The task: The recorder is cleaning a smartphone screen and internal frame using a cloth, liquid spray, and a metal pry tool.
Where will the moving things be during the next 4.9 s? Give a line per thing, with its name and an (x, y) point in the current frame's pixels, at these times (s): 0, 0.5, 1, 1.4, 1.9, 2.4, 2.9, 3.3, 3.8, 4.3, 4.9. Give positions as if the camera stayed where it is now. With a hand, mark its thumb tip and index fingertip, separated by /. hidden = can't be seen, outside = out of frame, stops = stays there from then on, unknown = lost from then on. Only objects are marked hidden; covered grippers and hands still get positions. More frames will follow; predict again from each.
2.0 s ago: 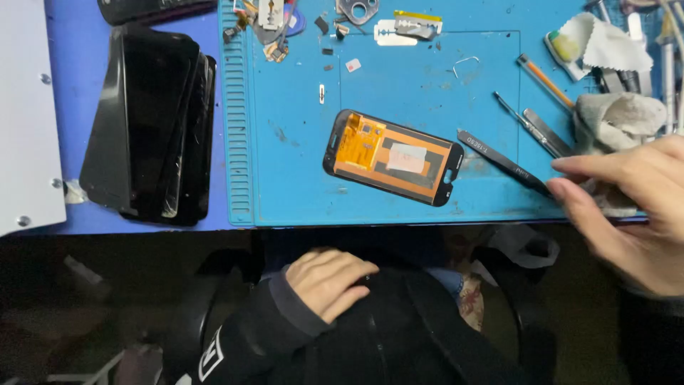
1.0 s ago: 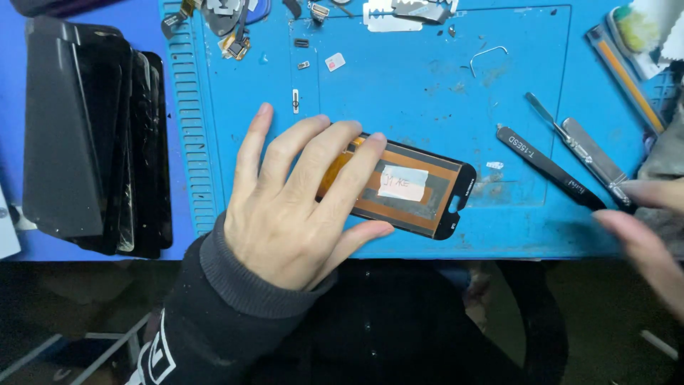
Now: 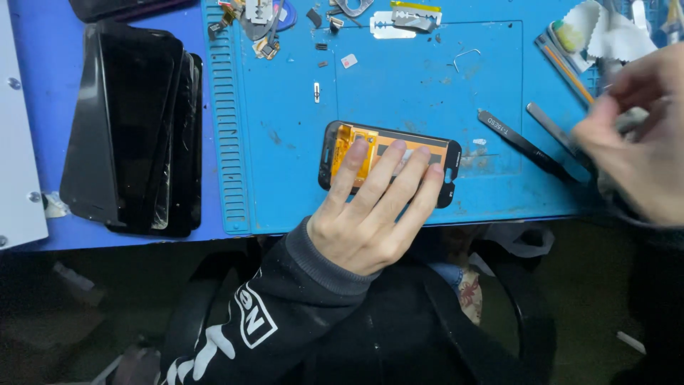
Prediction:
metal pry tool with flat blade: (607, 80) (584, 146) (570, 138) (555, 129) (532, 125) (531, 124) (526, 123) (523, 120) (526, 120) stops
left hand: (418, 193)/(432, 163) (414, 190)/(430, 159) (414, 186)/(432, 152) (416, 176)/(429, 144) (417, 163)/(421, 141) (410, 161)/(422, 140) (415, 164)/(423, 141) (418, 166)/(424, 143) (417, 165)/(425, 140) (416, 171)/(427, 144) (417, 171)/(426, 146)
right hand: (605, 124)/(622, 116) (568, 144)/(559, 148) (511, 130)/(560, 126) (514, 123)/(538, 125) (490, 125)/(497, 123) (493, 124)/(509, 123) (489, 121)/(498, 118) (484, 115)/(489, 119) stops

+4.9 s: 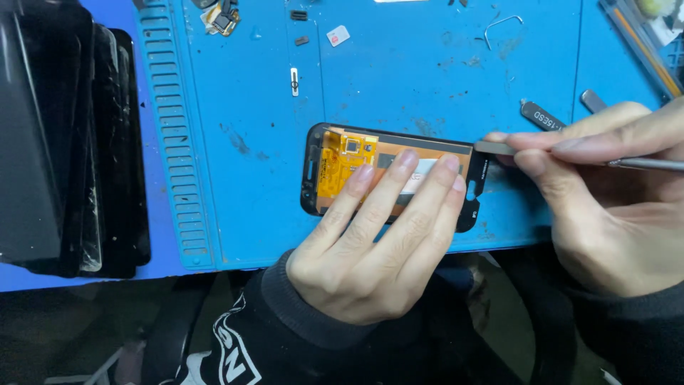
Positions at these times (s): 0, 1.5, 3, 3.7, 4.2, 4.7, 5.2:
smartphone screen with orange flex circuit: (393, 178) (393, 178) (393, 178) (393, 178) (381, 144) (374, 139) (377, 132)
metal pry tool with flat blade: (609, 160) (614, 172) (595, 261) (600, 226) (640, 256) (592, 232) (559, 206)
left hand: (438, 221)/(451, 181) (439, 221)/(448, 181) (407, 343)/(401, 343) (350, 241)/(376, 196) (391, 217)/(336, 143) (374, 199)/(398, 153) (374, 185)/(398, 138)
right hand: (537, 140)/(548, 145) (536, 138)/(542, 144) (605, 262)/(574, 257) (595, 178)/(578, 172) (587, 191)/(589, 196) (519, 141)/(540, 145) (515, 145)/(542, 147)

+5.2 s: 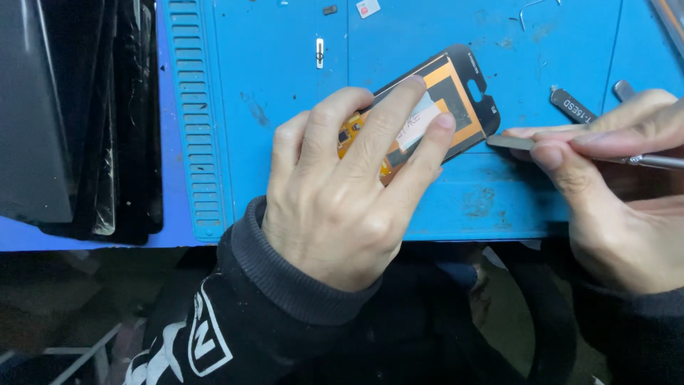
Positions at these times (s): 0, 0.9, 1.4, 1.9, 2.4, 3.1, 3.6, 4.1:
smartphone screen with orange flex circuit: (411, 123) (414, 122) (416, 123) (417, 117) (413, 147) (415, 152) (422, 107) (422, 107)
metal pry tool with flat blade: (622, 158) (597, 172) (612, 174) (635, 166) (641, 96) (647, 37) stops
dirty grey cleaning cloth: hidden hidden hidden hidden outside outside (657, 198) (511, 298)
left hand: (411, 165)/(440, 119) (412, 173)/(443, 130) (413, 173)/(446, 129) (431, 187)/(448, 107) (409, 198)/(471, 178) (429, 231)/(521, 228) (449, 243)/(540, 238) outside/(580, 351)
right hand: (553, 138)/(581, 141) (526, 160)/(566, 166) (540, 160)/(578, 162) (556, 157)/(601, 161) outside outside unknown

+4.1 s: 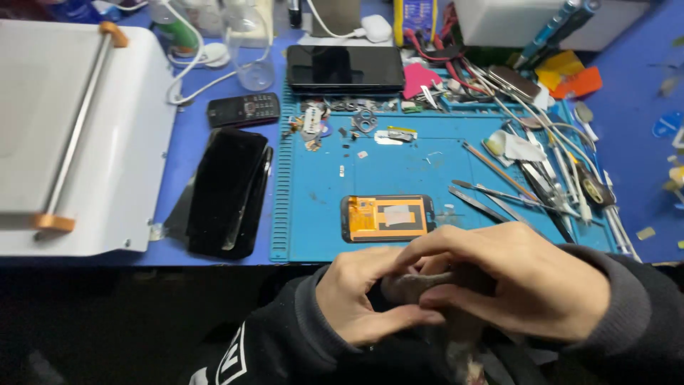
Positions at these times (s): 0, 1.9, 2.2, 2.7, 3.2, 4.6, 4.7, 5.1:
dirty grey cleaning cloth: (438, 294) (322, 289) (290, 297) (218, 315) (208, 317) (262, 287) (275, 282) (358, 277)
clear plastic spray bottle: (250, 45) (250, 45) (250, 45) (344, 153) (320, 326) hidden hidden hidden
left hand: (431, 321)/(439, 263) (315, 291)/(314, 282) (273, 292)/(271, 283) (165, 327)/(184, 310) (119, 345)/(198, 306) (183, 299)/(245, 273) (196, 294)/(265, 266) (314, 253)/(321, 248)
right hand: (438, 302)/(409, 262) outside (225, 19)/outside (315, 167)/(317, 142) outside/(254, 347) (229, 195)/(229, 177) (261, 288)/(248, 243) (373, 286)/(360, 265)

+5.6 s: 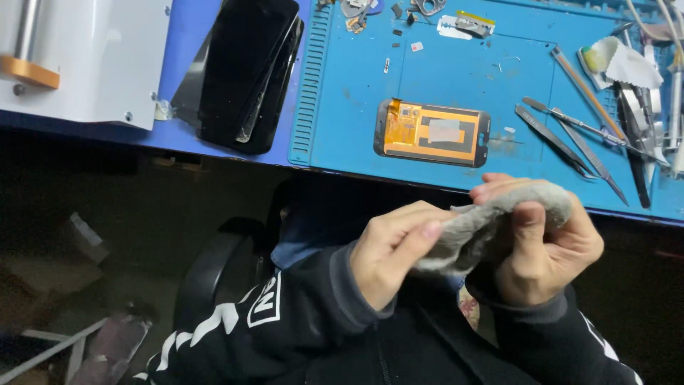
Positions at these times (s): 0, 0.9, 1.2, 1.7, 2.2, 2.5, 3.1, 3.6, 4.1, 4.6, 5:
dirty grey cleaning cloth: (492, 225) (463, 166) (429, 160) (461, 171) (452, 175) (453, 174) (463, 177) (472, 180) (477, 177) (461, 179) (497, 183)
left hand: (434, 222)/(459, 219) (372, 153)/(381, 131) (370, 151)/(377, 144) (374, 156)/(367, 164) (379, 150)/(382, 146) (381, 147)/(387, 144) (379, 151)/(388, 146) (379, 155)/(382, 154) (383, 158)/(387, 155) stops
right hand: (522, 209)/(499, 197) (476, 189)/(459, 169) (453, 183)/(427, 163) (485, 198)/(462, 168) (479, 198)/(457, 173) (478, 198)/(459, 174) (510, 214)/(471, 172) (496, 211)/(476, 181) (502, 209)/(479, 178) (487, 205)/(468, 179) (527, 213)/(499, 183)

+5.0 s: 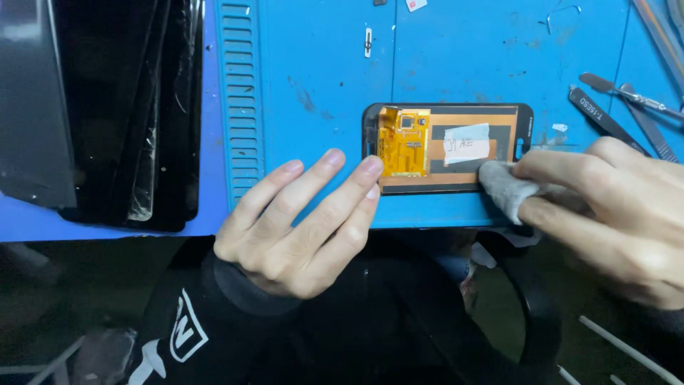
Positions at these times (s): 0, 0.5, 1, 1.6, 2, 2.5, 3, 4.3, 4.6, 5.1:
smartphone screen with orange flex circuit: (447, 149) (447, 149) (447, 149) (447, 149) (451, 164) (449, 160) (449, 160) (450, 166) stops
dirty grey cleaning cloth: (515, 192) (506, 187) (550, 187) (518, 172) (546, 186) (516, 161) (538, 173) (481, 162) (472, 149) (440, 131)
right hand: (557, 237)/(519, 194) (559, 235)/(513, 182) (567, 217)/(547, 179) (535, 213)/(520, 179) (571, 247)/(544, 196) (534, 201)/(522, 167) (583, 232)/(549, 182) (536, 210)/(482, 159) (535, 211)/(474, 150) (474, 165)/(453, 138)

